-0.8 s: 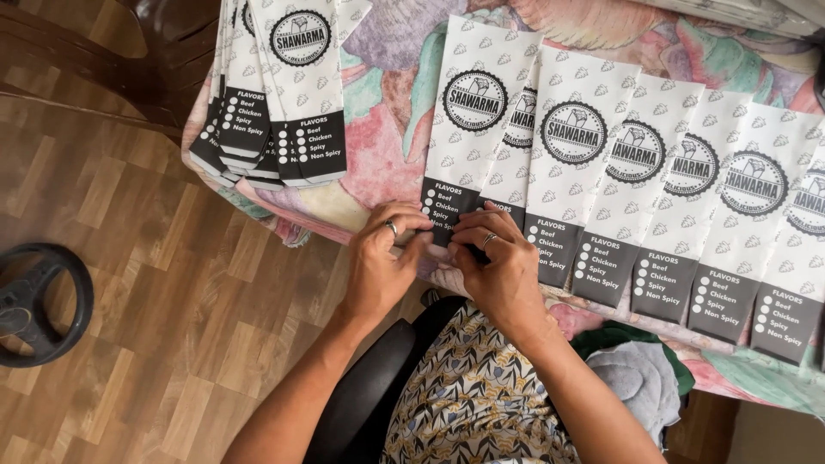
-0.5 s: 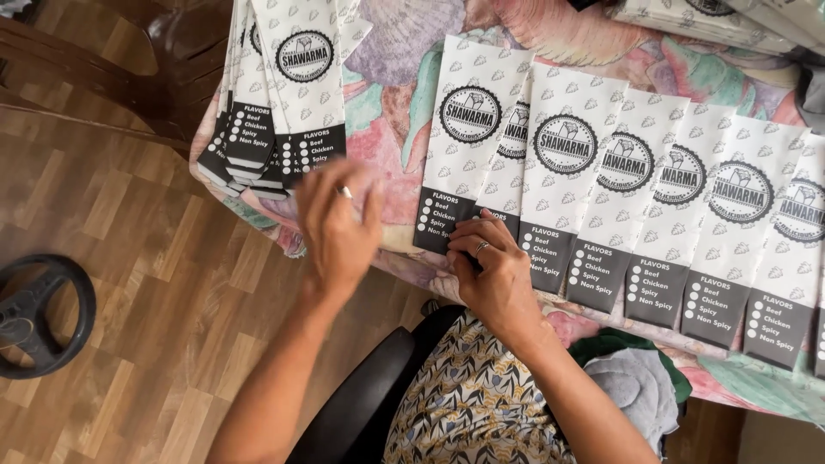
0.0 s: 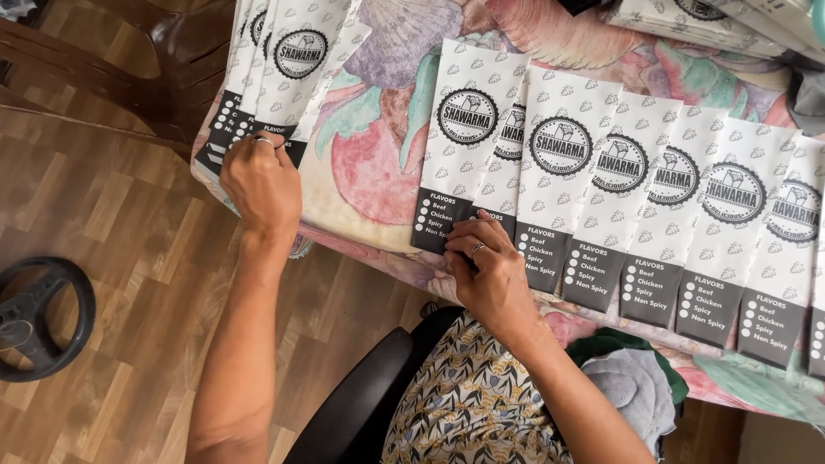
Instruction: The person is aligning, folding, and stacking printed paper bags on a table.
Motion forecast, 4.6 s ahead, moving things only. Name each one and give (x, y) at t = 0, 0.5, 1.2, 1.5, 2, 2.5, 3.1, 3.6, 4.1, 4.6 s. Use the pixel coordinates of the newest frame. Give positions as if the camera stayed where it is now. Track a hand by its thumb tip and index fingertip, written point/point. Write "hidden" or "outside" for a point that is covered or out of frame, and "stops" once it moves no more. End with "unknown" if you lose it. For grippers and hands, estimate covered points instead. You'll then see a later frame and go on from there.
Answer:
white and black shawarma paper bag: (294, 84) (403, 111) (419, 124) (419, 129) stops
white and black shawarma paper bag: hidden (281, 77) (281, 77) (281, 77) (281, 77) (281, 77) (297, 69) (328, 91) (280, 111) (62, 123)
white and black shawarma paper bag: hidden hidden hidden hidden hidden hidden hidden (312, 85) (367, 124) (285, 70)
left hand: (273, 148)/(277, 145) (422, 208)/(397, 187) (391, 222)/(396, 207) (389, 236)/(387, 224) (390, 220)/(387, 219) (292, 143)/(278, 115) (289, 126)/(290, 128) (283, 154)/(291, 147) (226, 195)/(218, 194) (73, 225)/(55, 220)
right hand: (448, 254)/(448, 251) (449, 249)/(446, 244) (447, 243)/(434, 232) (395, 238)/(400, 232) (403, 231)/(405, 233) (411, 234)/(409, 229) (407, 234)/(407, 231) (405, 234)/(397, 230) (377, 165)/(393, 140) (322, 89)/(339, 78)

